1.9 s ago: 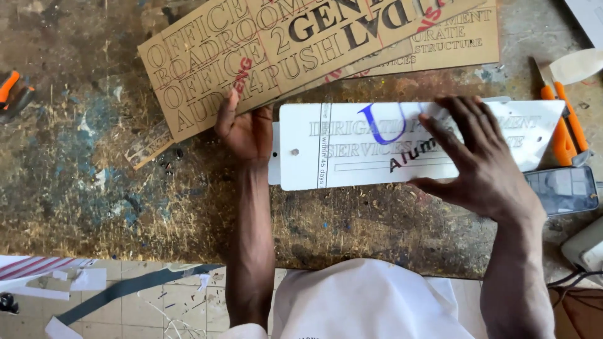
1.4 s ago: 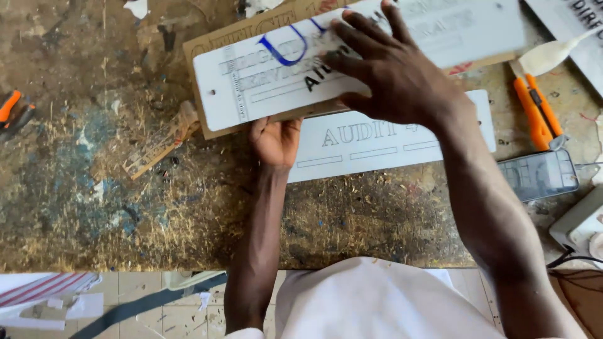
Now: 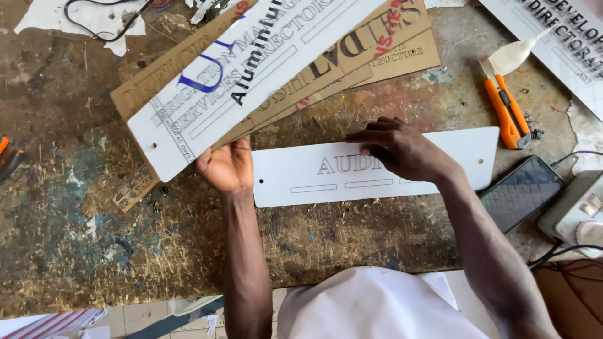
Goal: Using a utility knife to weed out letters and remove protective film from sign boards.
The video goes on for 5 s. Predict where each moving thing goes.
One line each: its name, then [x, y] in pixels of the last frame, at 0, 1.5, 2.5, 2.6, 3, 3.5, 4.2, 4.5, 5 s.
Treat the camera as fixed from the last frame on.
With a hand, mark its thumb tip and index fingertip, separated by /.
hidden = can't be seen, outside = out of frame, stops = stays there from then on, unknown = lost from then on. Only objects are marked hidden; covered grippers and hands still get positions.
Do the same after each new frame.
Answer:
brown lettered sheets (OFFICE / GENTS): [283, 66] [306, 108] [210, 78] [225, 82] [313, 82] [340, 84] [347, 85] [351, 85] [361, 86]
white sign plate marked Aluminium: [259, 61] [329, 112] [367, 148] [367, 155] hidden hidden hidden hidden hidden
white AUDIT 4 sign plate: [375, 168] [334, 115] [371, 145] [370, 149] [373, 161] stops
left hand: [203, 142]/[202, 113] [241, 162]/[251, 144] [166, 142]/[166, 128] [184, 142]/[183, 128] [254, 141]/[253, 142] [282, 151]/[283, 154] [299, 154]/[296, 164] [304, 148]/[294, 166] [304, 149]/[302, 165]
right hand: [358, 151]/[344, 142] [297, 93]/[308, 83] [338, 123]/[355, 126] [346, 128]/[351, 123] [472, 64]/[446, 80] [474, 77]/[455, 60] [445, 86]/[422, 71] [446, 84]/[430, 72] [464, 85]/[444, 66]

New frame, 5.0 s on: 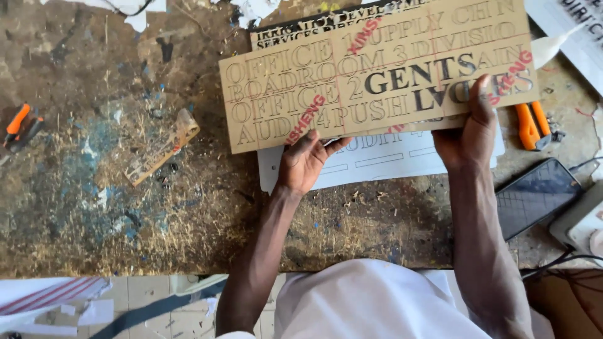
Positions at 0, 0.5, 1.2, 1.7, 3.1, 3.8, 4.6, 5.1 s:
brown lettered sheets (OFFICE / GENTS): [377, 73] [307, 70] [367, 85] [367, 89] [368, 101] stops
orange utility knife: [532, 118] [532, 118] [523, 94] [515, 99] [382, 157] [373, 169] [373, 169] [376, 180]
left hand: [314, 135]/[310, 151] [263, 128]/[262, 139] [341, 142]/[335, 154] [339, 140]/[328, 156] [343, 159]/[334, 130] [340, 162]/[335, 133] [338, 158]/[338, 134] [340, 157]/[338, 133]
right hand: [484, 77]/[465, 58] [514, 75]/[494, 47] [524, 116]/[532, 80] [512, 129]/[530, 87] [377, 177]/[376, 138] [369, 180]/[363, 145] [373, 181]/[361, 145] [374, 191]/[365, 156]

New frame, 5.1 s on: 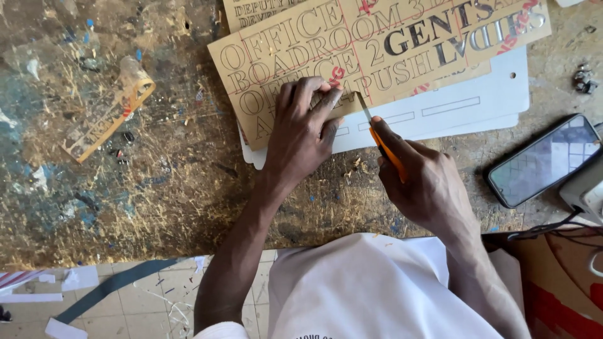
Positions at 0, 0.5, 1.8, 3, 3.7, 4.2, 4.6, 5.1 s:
orange utility knife: [383, 146] [383, 153] [292, 97] [294, 95] [306, 89] [317, 84] [323, 82] [338, 78]
left hand: [339, 117]/[338, 87] [338, 119]/[335, 87] [260, 138]/[229, 84] [264, 135]/[253, 90] [262, 134]/[254, 97] stops
right hand: [384, 161]/[374, 118] [383, 170]/[375, 128] [297, 103]/[277, 90] [302, 93]/[281, 86] [315, 87]/[294, 81] [331, 86]/[305, 76] [334, 83]/[311, 74] [348, 82]/[327, 71]

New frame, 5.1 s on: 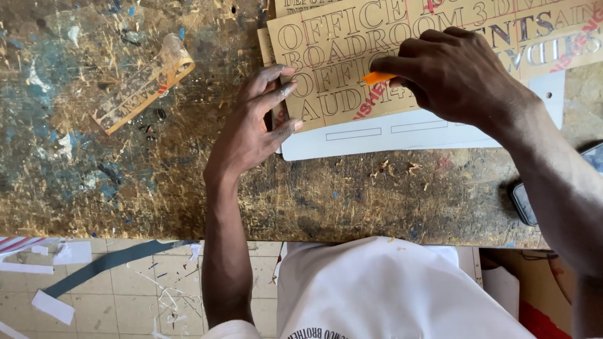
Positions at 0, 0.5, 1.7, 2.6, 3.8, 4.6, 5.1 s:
orange utility knife: [384, 77] [400, 73] [436, 63] [463, 58] [452, 169] [443, 170] [444, 172]
left hand: [304, 124]/[298, 86] [303, 125]/[298, 84] [304, 123]/[296, 86] [302, 124]/[296, 84] [394, 124]/[400, 108] [403, 111]/[403, 112] [403, 111]/[404, 114]
right hand: [395, 82]/[374, 69] [413, 78]/[389, 64] [446, 67]/[427, 54] [480, 59]/[452, 46] [448, 160]/[440, 131] [440, 154]/[425, 129] [441, 154]/[425, 132]

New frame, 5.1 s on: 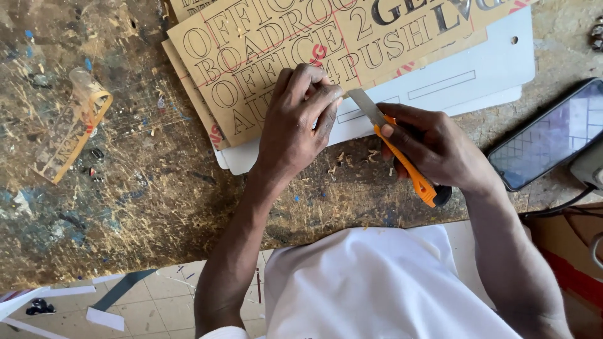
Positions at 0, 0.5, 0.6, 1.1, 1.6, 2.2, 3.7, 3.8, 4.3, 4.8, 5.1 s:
orange utility knife: [398, 153] [388, 150] [386, 149] [404, 136] [391, 94] [372, 28] [389, 39] [390, 38] [391, 35] [389, 37] [385, 34]
strip of clear protective film: hidden hidden hidden hidden hidden [313, 73] [217, 117] [209, 122] [189, 129] [168, 133] outside
left hand: [337, 95]/[339, 98] [334, 97]/[342, 98] [335, 96]/[341, 94] [335, 94]/[337, 88] [334, 93]/[329, 91] [309, 83]/[305, 91] [185, 142]/[184, 133] [173, 148]/[169, 140] [138, 158]/[138, 148] [104, 164]/[99, 157] outside
right hand: [388, 135]/[371, 111] [383, 136]/[365, 109] [381, 137]/[365, 109] [400, 120]/[385, 104] [382, 92]/[375, 58] [357, 57]/outside [358, 56]/outside [360, 55]/outside [361, 55]/outside stops

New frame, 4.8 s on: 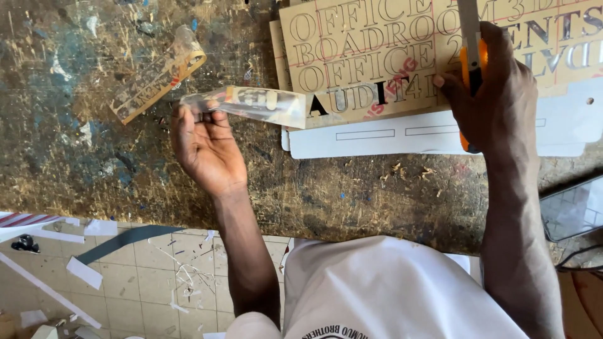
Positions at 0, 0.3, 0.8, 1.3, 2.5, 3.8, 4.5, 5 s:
brown lettered sheets (OFFICE / GENTS): [452, 45] [452, 45] [452, 45] [452, 45] [452, 45] [452, 45] [459, 30] [469, 35]
orange utility knife: [473, 71] [471, 67] [514, 79] [569, 75] [510, 96] [499, 88] outside outside
strip of clear protective film: [245, 105] [86, 102] [365, 37] [453, 6] [447, 90] [165, 53] stops
left hand: [186, 117]/[184, 110] [75, 160]/[58, 135] [332, 58]/[336, 50] [488, 45]/[485, 29] [457, 89]/[472, 100] [367, 112]/[366, 71] [325, 109]/[311, 70] [287, 98]/[271, 66]
right hand: [437, 80]/[479, 33] [438, 79]/[478, 31] [492, 85]/[561, 10] [591, 73]/[590, 18] [455, 102]/[480, 86] [485, 103]/[492, 55] outside outside

